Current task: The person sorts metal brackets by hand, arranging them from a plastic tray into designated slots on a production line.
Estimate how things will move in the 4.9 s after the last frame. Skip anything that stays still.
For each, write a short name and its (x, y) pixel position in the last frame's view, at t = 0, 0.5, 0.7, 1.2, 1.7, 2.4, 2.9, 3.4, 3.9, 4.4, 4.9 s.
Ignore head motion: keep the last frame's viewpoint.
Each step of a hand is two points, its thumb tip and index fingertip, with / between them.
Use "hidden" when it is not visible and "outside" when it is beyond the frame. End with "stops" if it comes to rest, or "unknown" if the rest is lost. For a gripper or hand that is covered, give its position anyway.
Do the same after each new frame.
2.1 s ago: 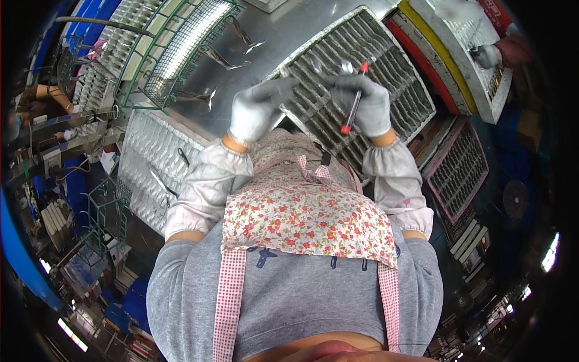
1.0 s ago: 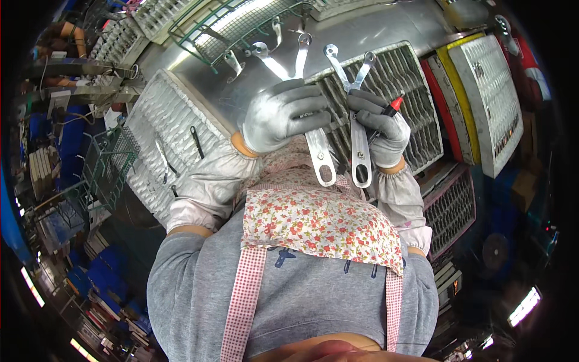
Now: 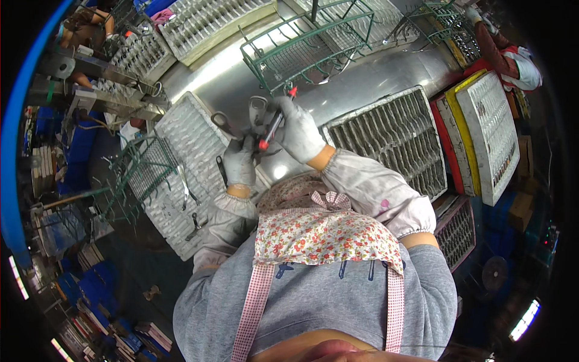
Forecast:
black marker with red ends: (276, 120) (290, 104) (299, 111) (296, 120) (376, 198) (367, 241) (376, 257) (378, 247) (374, 302) (381, 336) hidden
Y-shaped metal bracket: (231, 134) (225, 71) hidden hidden hidden hidden hidden hidden hidden hidden hidden
Y-shaped metal bracket: (258, 122) (243, 63) (261, 52) hidden hidden hidden hidden hidden hidden hidden hidden
dark gray slotted tray: (389, 149) (389, 149) (389, 149) (389, 149) (396, 166) (388, 157) (377, 163) (390, 155) (409, 205) (436, 289) (469, 275)
left hand: (249, 135)/(254, 132) (236, 70)/(238, 76) (261, 57)/(259, 63) (296, 47)/(292, 43) (255, 86)/(253, 89) (316, 130)/(306, 123) (289, 158)/(277, 153) (192, 168)/(198, 161) (237, 117)/(249, 120) (243, 105)/(251, 115) (219, 118)/(220, 128)
right hand: (266, 127)/(273, 106) (279, 110)/(288, 91) (285, 114)/(295, 100) (283, 123)/(295, 108) (371, 199)/(379, 196) (363, 231)/(363, 234) (367, 249)/(367, 249) (378, 239)/(374, 242) (372, 289)/(371, 295) (387, 325)/(385, 322) (433, 275)/(429, 282)

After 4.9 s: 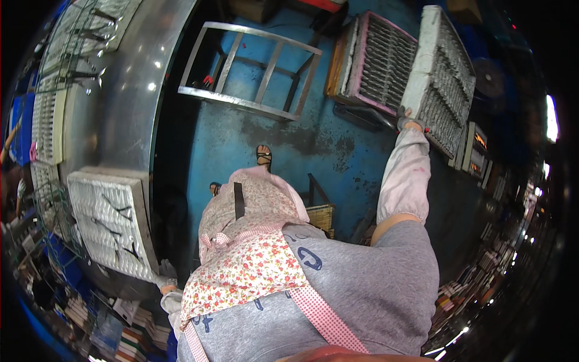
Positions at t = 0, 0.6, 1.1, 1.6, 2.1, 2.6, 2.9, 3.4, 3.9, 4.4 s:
black marker with red ends: hidden hidden (394, 95) (381, 77) (191, 129) (136, 193) (127, 183) (192, 153) (191, 152) (171, 176)
dark gray slotted tray: (443, 81) (420, 66) (413, 61) (388, 68) (162, 233) stops
white slotted tray: (109, 224) (109, 224) (109, 224) (109, 224) (111, 223) (123, 226) (130, 215) (131, 198) (129, 202) (124, 195)
Y-shaped metal bracket: (118, 208) (118, 208) (118, 208) (118, 208) (118, 208) (121, 198) (121, 193) (128, 185) stops
left hand: (149, 267)/(158, 261) (178, 277)/(188, 271) (171, 257)/(183, 251) (150, 253)/(163, 249) (149, 233)/(156, 226) (167, 232)/(169, 229) (176, 233)/(179, 228) (172, 234)/(177, 225) (131, 230)/(122, 227) (157, 153)/(158, 148)
right hand: (406, 112)/(411, 118) (419, 101)/(414, 92) (368, 90)/(362, 94) (366, 76)/(360, 84) (187, 136)/(187, 128) (136, 194)/(131, 188) (130, 188)/(123, 179) (188, 165)/(192, 144) (191, 173)/(196, 154) (173, 193)/(181, 174)

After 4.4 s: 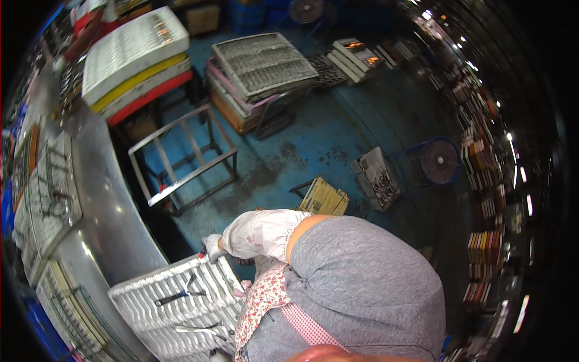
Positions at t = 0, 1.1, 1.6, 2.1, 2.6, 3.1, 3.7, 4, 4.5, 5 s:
black marker with red ends: (203, 253) (260, 197) (290, 181) (324, 178) (380, 157) (317, 97) (371, 168) (379, 166) (392, 164) (406, 155)
white slotted tray: (185, 312) (161, 239) (180, 214) (222, 172) (296, 105) (270, 47) (259, 48) stops
left hand: (182, 256)/(180, 255) (146, 229)/(142, 230) (159, 248)/(156, 250) (181, 222)/(176, 222) (177, 223)/(171, 224) (196, 252)/(191, 257) (224, 157)/(217, 165) (254, 140)/(246, 145) (324, 96)/(315, 99) (302, 96)/(305, 95)
right hand: (214, 262)/(208, 248) (269, 209)/(264, 199) (295, 192)/(288, 179) (320, 186)/(322, 170) (370, 159)/(370, 158) (308, 91)/(305, 100) (368, 163)/(375, 172) (368, 218)/(371, 227) (392, 162)/(393, 169) (405, 152)/(406, 158)

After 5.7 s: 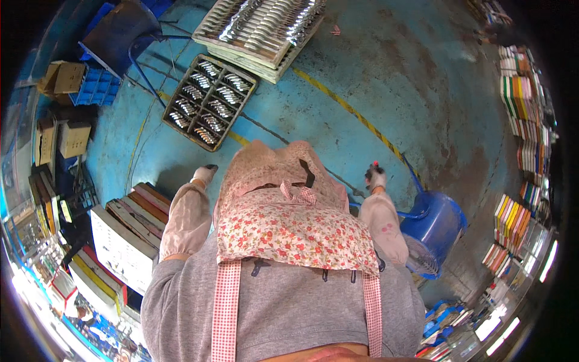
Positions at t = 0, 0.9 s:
black marker with red ends: (375, 167) (382, 66)
left hand: (215, 163)/(213, 165) (251, 47)/(249, 50)
right hand: (369, 165)/(369, 169) (378, 61)/(382, 67)

